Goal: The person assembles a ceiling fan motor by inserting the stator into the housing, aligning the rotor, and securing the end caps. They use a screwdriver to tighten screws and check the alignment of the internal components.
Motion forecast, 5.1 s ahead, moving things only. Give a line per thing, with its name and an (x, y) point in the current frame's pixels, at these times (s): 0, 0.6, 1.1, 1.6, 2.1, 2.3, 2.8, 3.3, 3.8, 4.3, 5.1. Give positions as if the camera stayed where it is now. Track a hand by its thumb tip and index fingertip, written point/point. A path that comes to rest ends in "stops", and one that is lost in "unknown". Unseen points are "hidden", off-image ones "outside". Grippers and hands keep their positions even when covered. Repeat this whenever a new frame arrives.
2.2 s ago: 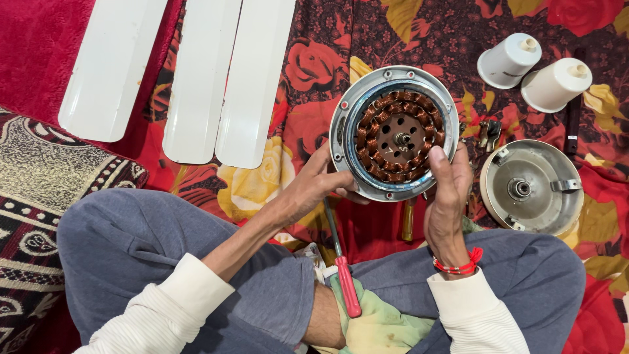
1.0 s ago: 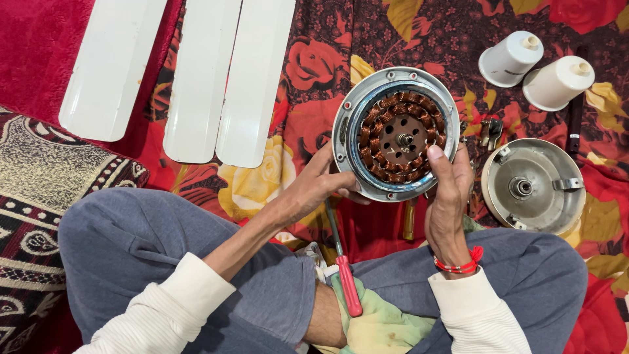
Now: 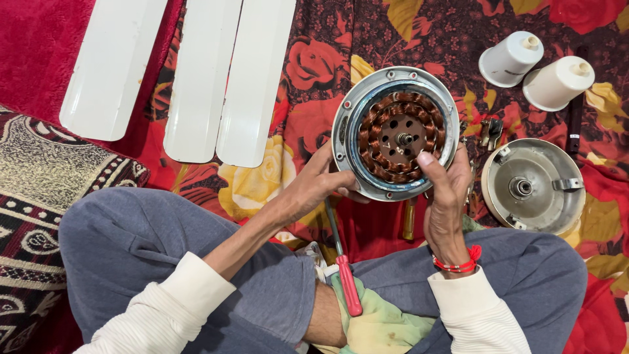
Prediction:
right hand: (426, 161)/(432, 131) (429, 159)/(432, 133) (427, 153)/(428, 131) (429, 153)/(426, 132) (429, 151)/(428, 130) (425, 156)/(427, 131) (423, 157)/(427, 129) (450, 141)/(429, 132) (442, 150)/(429, 139) (431, 151)/(426, 131) (440, 143)/(426, 138)

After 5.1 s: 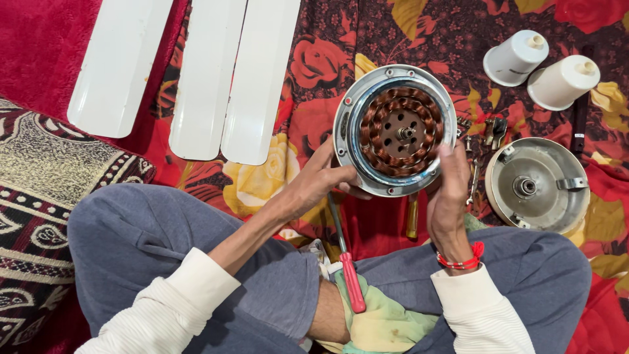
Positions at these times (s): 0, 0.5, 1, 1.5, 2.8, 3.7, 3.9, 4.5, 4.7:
fan motor with copper windings: (396, 132) (398, 130) (397, 134) (389, 152) (423, 171) (415, 160) (411, 158) (363, 133) (355, 130)
left hand: (356, 171)/(363, 144) (353, 173)/(361, 143) (356, 176)/(366, 144) (351, 188)/(363, 153) (380, 223)/(403, 161) (358, 213)/(397, 139) (362, 205)/(386, 136) (352, 175)/(356, 149) (342, 165)/(348, 151)
right hand: (446, 139)/(432, 135) (454, 145)/(432, 134) (448, 149)/(429, 142) (431, 166)/(413, 151) (478, 162)/(436, 142) (471, 147)/(429, 131) (470, 146)/(429, 129) (435, 152)/(414, 126) (423, 154)/(415, 130)

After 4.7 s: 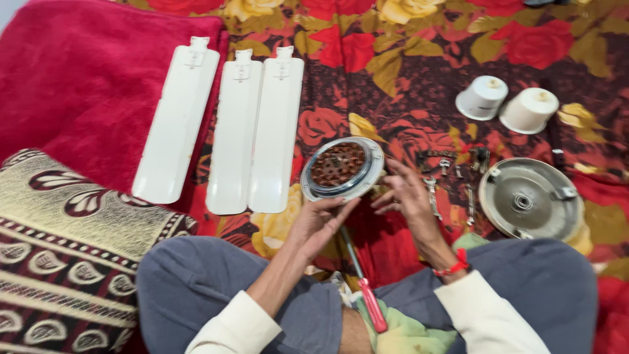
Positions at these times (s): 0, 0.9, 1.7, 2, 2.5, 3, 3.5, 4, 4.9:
fan motor with copper windings: (342, 170) (346, 169) (350, 174) (349, 172) (352, 175) (355, 176) (365, 186) (386, 197) hidden
round cream metal motor cover: (531, 201) (518, 186) (480, 166) (477, 177) (476, 175) (468, 178) (478, 163) hidden hidden
left hand: (336, 200)/(340, 188) (344, 207)/(337, 179) (345, 210)/(344, 187) (344, 210)/(341, 186) (347, 214)/(342, 186) (347, 215)/(337, 185) (352, 224)/(337, 179) (387, 225)/(373, 184) (345, 185)/(331, 158)
right hand: (396, 180)/(389, 162) (476, 212)/(487, 203) (518, 171)/(517, 162) (515, 176)/(517, 168) (486, 175)/(521, 154) (478, 181)/(504, 158) (486, 185)/(502, 176) (338, 178)/(334, 172) (302, 184)/(309, 167)

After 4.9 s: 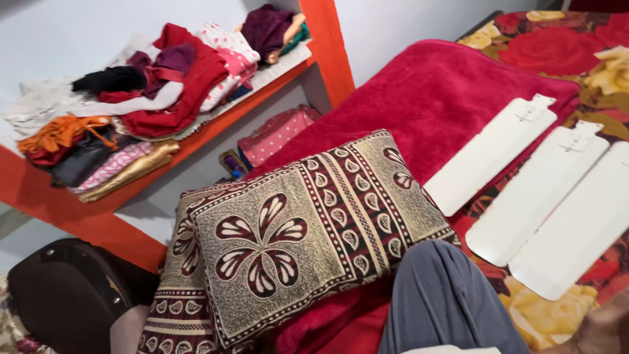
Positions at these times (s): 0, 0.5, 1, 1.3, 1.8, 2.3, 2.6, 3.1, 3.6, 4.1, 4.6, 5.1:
round cream metal motor cover: hidden hidden (597, 273) (628, 287) outside outside outside outside outside outside outside outside

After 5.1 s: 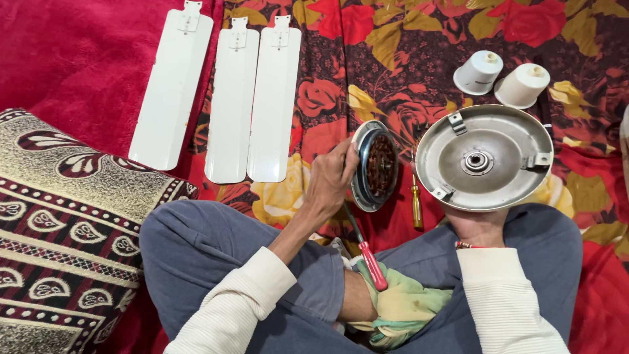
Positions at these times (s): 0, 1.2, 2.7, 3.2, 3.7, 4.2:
fan motor with copper windings: (374, 165) (341, 142) (336, 136) (342, 135) (350, 129) (350, 128)
round cream metal motor cover: (484, 157) (411, 158) (422, 153) (419, 152) (396, 145) (392, 144)
left hand: (355, 147)/(359, 146) (326, 129)/(326, 113) (336, 129)/(332, 112) (344, 132)/(340, 113) (359, 135)/(349, 113) (362, 136)/(352, 114)
right hand: (511, 154)/(476, 133) (435, 145)/(402, 133) (443, 142)/(408, 124) (442, 144)/(413, 127) (418, 139)/(395, 124) (411, 138)/(389, 126)

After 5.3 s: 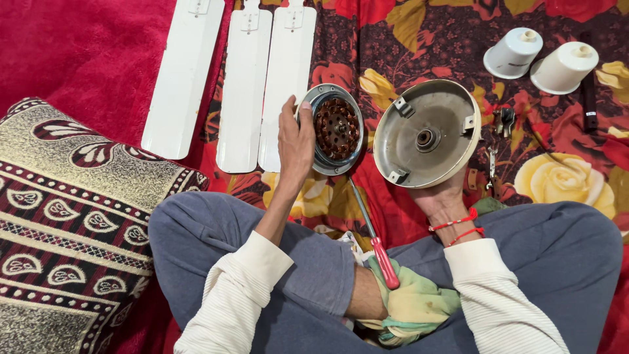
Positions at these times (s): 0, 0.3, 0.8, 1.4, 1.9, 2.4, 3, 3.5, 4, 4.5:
fan motor with copper windings: (331, 129) (327, 150) (327, 150) (327, 150) (327, 150) (327, 150) (332, 152) (317, 144) (252, 118) (277, 108)
round cream metal motor cover: (427, 134) (425, 132) (337, 133) (300, 111) (360, 133) (471, 95) (432, 120) (433, 121) (376, 135) (373, 135)
left hand: (302, 103)/(291, 95) (320, 97)/(304, 78) (267, 103)/(289, 120) (232, 111)/(263, 109) (290, 115)/(312, 101) (286, 108)/(280, 101) (303, 115)/(313, 130) (273, 118)/(293, 132) (219, 132)/(243, 120) (241, 128)/(267, 118)
right hand: (458, 126)/(431, 110) (453, 131)/(419, 118) (406, 112)/(379, 117) (392, 123)/(379, 119) (407, 127)/(395, 112) (513, 111)/(494, 104) (476, 125)/(460, 125) (475, 129)/(458, 127) (409, 129)/(403, 124) (414, 132)/(399, 140)

